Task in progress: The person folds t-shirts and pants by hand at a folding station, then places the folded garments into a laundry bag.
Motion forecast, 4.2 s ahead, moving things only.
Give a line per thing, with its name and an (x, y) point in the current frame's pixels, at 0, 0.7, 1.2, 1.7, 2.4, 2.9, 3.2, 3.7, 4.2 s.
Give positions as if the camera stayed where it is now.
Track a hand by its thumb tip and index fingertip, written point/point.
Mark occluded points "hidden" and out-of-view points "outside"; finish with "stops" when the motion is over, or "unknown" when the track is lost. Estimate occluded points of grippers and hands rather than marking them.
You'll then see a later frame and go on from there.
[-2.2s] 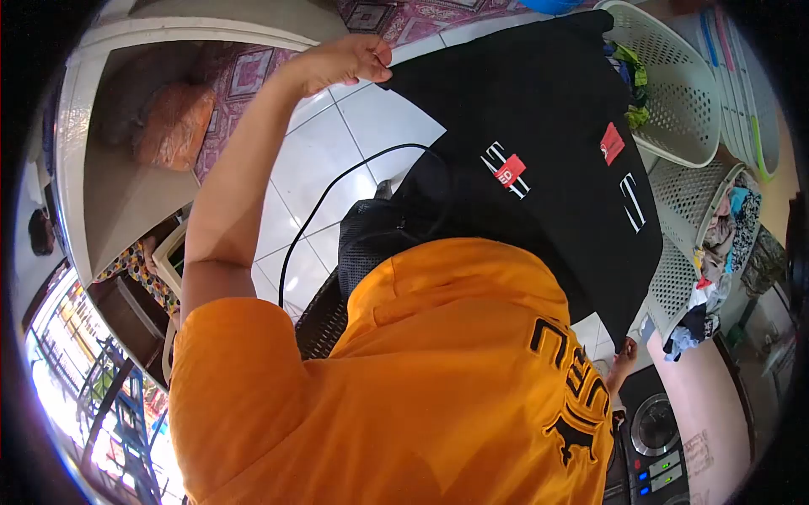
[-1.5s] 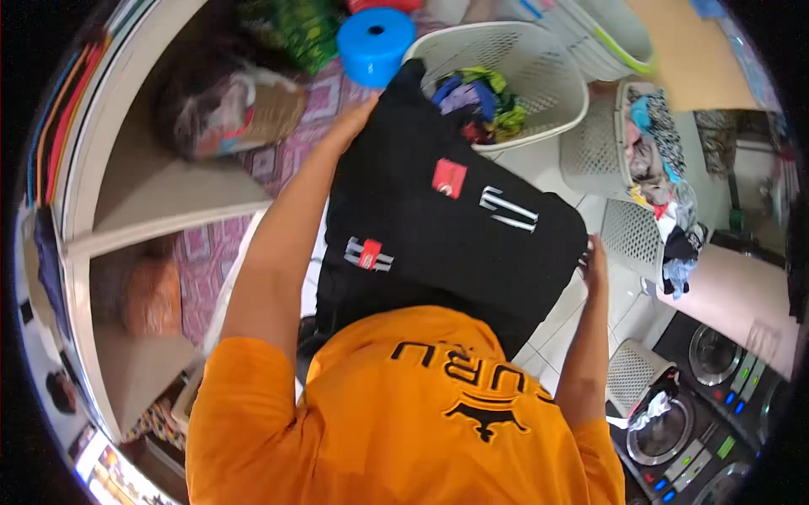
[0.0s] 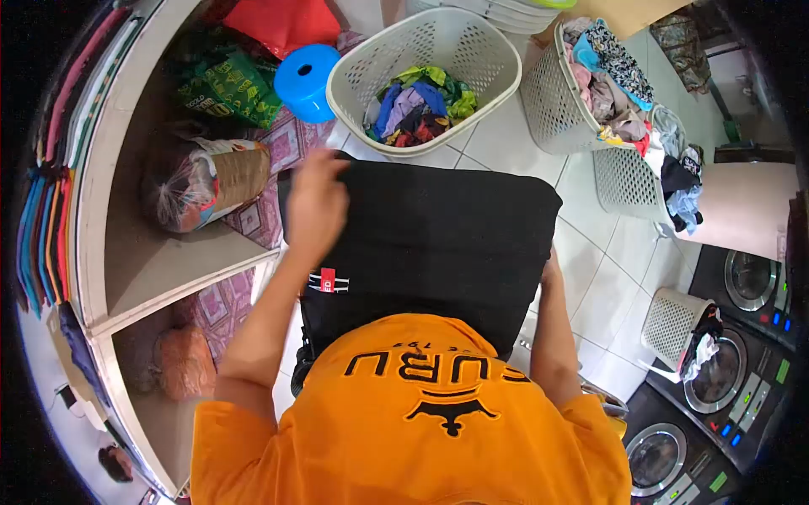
black t-shirt with red and white print: (430, 240) (512, 267) (373, 250) (432, 242) hidden hidden hidden hidden hidden
left hand: (333, 191)/(336, 167) (524, 333)/(544, 262) (301, 204)/(327, 210) (520, 214)/(512, 194) unknown
right hand: (552, 228)/(530, 227) (727, 334)/(720, 304) (410, 242)/(415, 204) (495, 284)/(519, 271) unknown

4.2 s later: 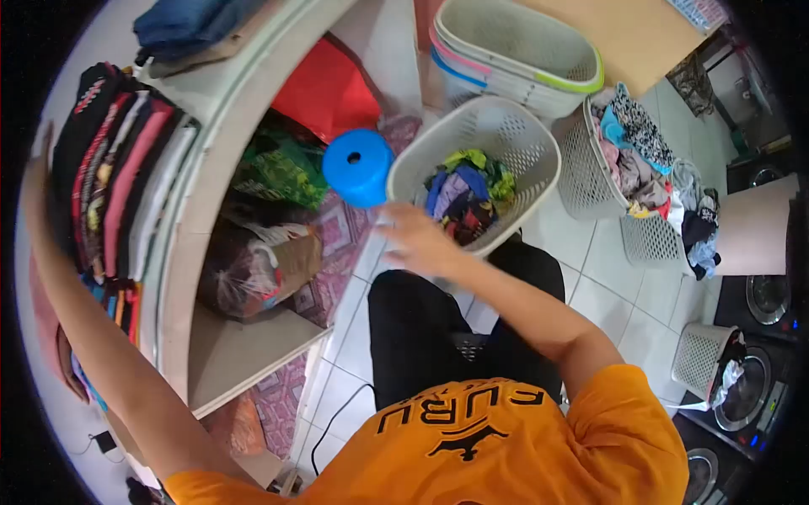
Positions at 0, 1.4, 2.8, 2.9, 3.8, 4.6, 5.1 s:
dark jersey with gold 1975 print: (468, 221) (494, 152) (628, 452) (544, 344) (507, 324) (519, 326) (577, 278)
right hand: (386, 262)/(374, 231) (495, 186)/(501, 160) (607, 503)/(616, 477) (488, 466)/(477, 441) (560, 373)/(558, 367) (636, 357)/(640, 352) unknown

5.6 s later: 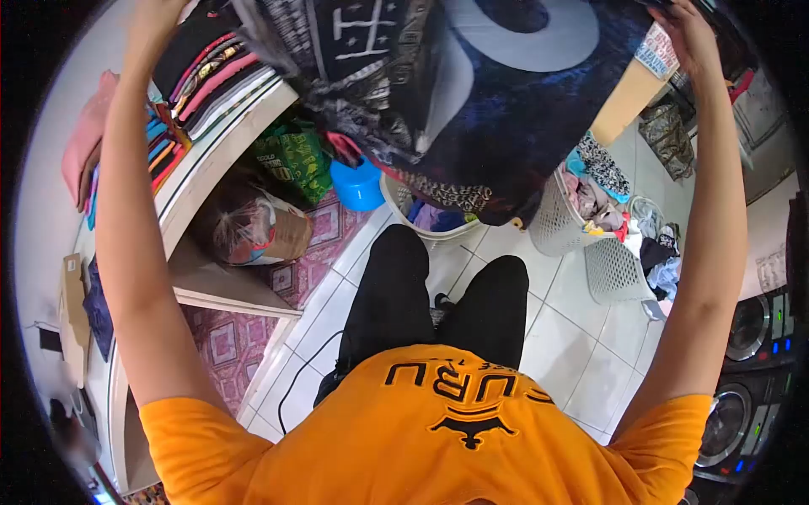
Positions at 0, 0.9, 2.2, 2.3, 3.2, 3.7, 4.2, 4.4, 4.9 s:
dark jersey with gold 1975 print: (461, 95) (435, 297) (443, 214) (442, 255) (439, 304) (446, 288) (440, 312) (440, 313) (497, 316)
left hand: outside (491, 264)/(486, 257) (242, 176)/(243, 175) (270, 236)/(268, 234) (369, 220)/(373, 239) (356, 182)/(358, 179) (311, 288)/(315, 271) (410, 284)/(417, 266) (493, 354)/(504, 302)
right hand: (673, 3)/outside (557, 272)/(555, 268) (635, 280)/(630, 278) (603, 312)/(600, 310) (554, 271)/(528, 277) (572, 248)/(571, 236) (568, 332)/(569, 328) (539, 313)/(524, 313) (659, 317)/(642, 306)

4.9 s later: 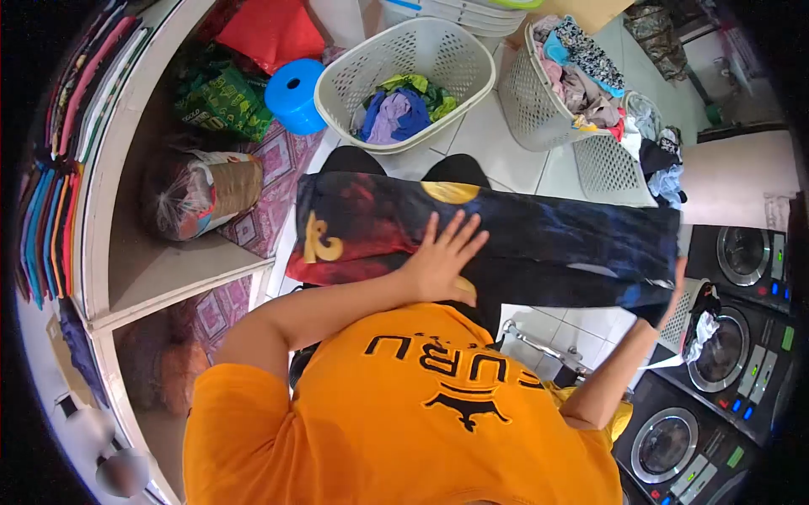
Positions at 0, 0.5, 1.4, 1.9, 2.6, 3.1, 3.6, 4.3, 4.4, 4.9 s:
dark jersey with gold 1975 print: (474, 246) (373, 238) (401, 221) (135, 7) hidden hidden hidden hidden hidden hidden
lavender shirt: (388, 116) (388, 116) (388, 116) (388, 116) (388, 116) (388, 116) (387, 99) (391, 80) (378, 72) outside
left hand: (472, 297)/(480, 231) (297, 194)/(337, 200) (449, 191)/(448, 167) unknown
right hand: (678, 257)/(658, 238) (381, 252)/(386, 187) (475, 257)/(489, 248) unknown

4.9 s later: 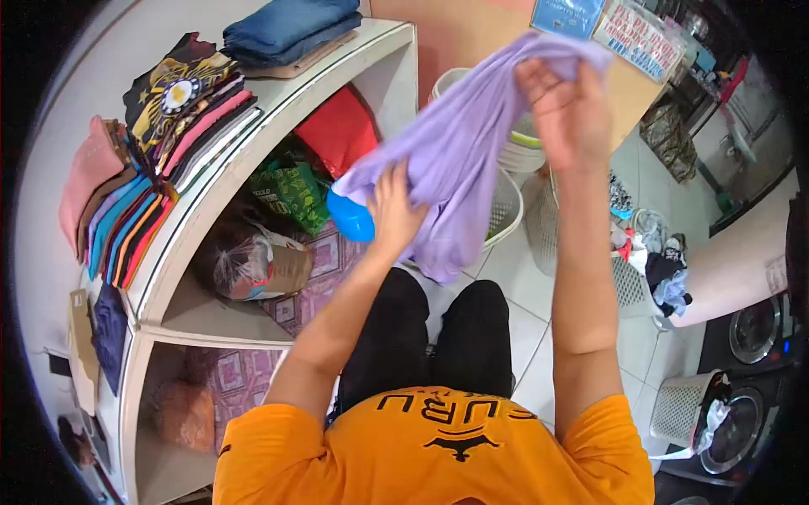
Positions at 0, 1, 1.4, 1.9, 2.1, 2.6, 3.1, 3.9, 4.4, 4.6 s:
lavender shirt: (461, 158) (572, 192) (467, 250) (472, 237) (518, 207) (509, 165) (348, 138) (435, 331) stops
left hand: (422, 206)/(400, 166) (476, 271)/(477, 254) (496, 163)/(508, 175) (404, 179)/(405, 170) (408, 202)/(405, 195) (281, 16)/(294, 15) unknown
right hand: (589, 62)/(562, 47) (706, 87)/(696, 69) (492, 199)/(506, 153) (574, 188)/(562, 162) (674, 125)/(652, 79) unknown

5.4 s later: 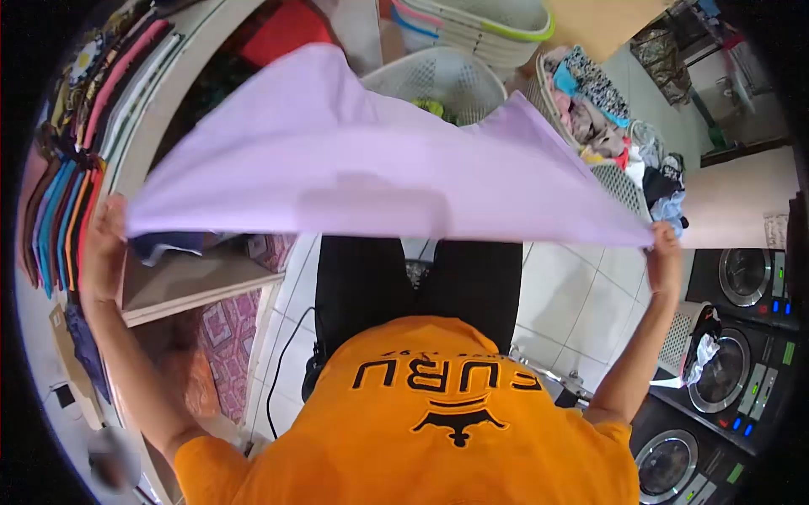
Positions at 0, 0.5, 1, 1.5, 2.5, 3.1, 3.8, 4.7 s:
lavender shirt: (379, 170) (400, 209) (403, 259) (405, 251) (413, 244) (424, 238) (415, 265) (496, 268)
left hand: (122, 209)/(124, 196) (190, 239)/(194, 239) (239, 302)/(236, 298) (294, 209)/(293, 207) (351, 264)/(325, 218) (304, 145)/(309, 149) (272, 279)/(266, 254) (508, 321)/(521, 253)
right hand: (661, 229)/(656, 228) (635, 224)/(629, 221) (583, 271)/(585, 266) (436, 202)/(440, 208) (516, 193)/(519, 187) (543, 160)/(542, 160) (557, 263)/(558, 250) (693, 270)/(675, 246)

